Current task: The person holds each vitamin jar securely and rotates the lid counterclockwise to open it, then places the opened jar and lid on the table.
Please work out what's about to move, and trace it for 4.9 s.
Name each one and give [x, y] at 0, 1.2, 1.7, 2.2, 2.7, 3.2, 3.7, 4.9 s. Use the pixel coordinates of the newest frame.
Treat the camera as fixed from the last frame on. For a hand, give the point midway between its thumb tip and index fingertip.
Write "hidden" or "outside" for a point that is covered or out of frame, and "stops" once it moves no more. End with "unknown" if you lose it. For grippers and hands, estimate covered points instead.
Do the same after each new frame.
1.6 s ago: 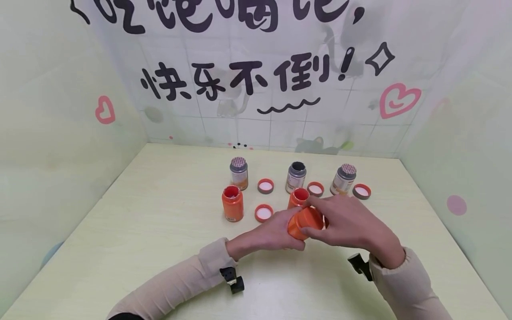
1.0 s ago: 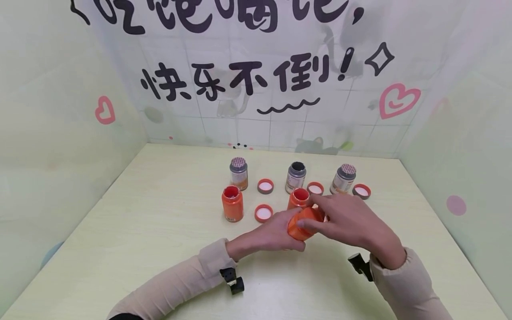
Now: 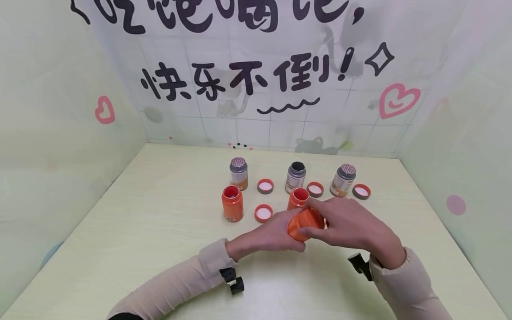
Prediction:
orange vitamin jar: [302, 227] [302, 226] [302, 227] [302, 227] [303, 227] [302, 224] [304, 226] [353, 204]
orange jar lid: [313, 219] [312, 218] [312, 219] [313, 219] [312, 220] [318, 214] [349, 194] [383, 181]
left hand: [302, 236] [302, 235] [302, 235] [303, 235] [303, 235] [302, 232] [305, 234] [349, 206]
right hand: [295, 224] [294, 221] [294, 222] [293, 218] [296, 223] [306, 219] [334, 200] [368, 183]

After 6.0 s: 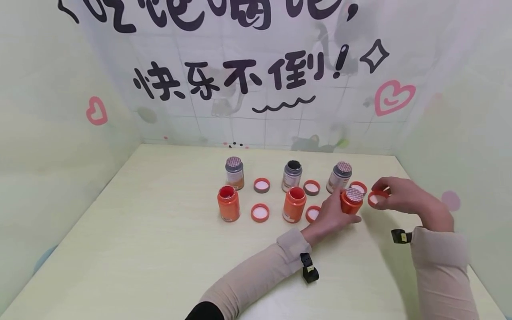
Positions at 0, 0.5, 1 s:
orange jar lid: [378, 199] [370, 209] [368, 212]
left hand: [347, 199] [350, 201] [338, 213]
right hand: [365, 197] [361, 209] [357, 210]

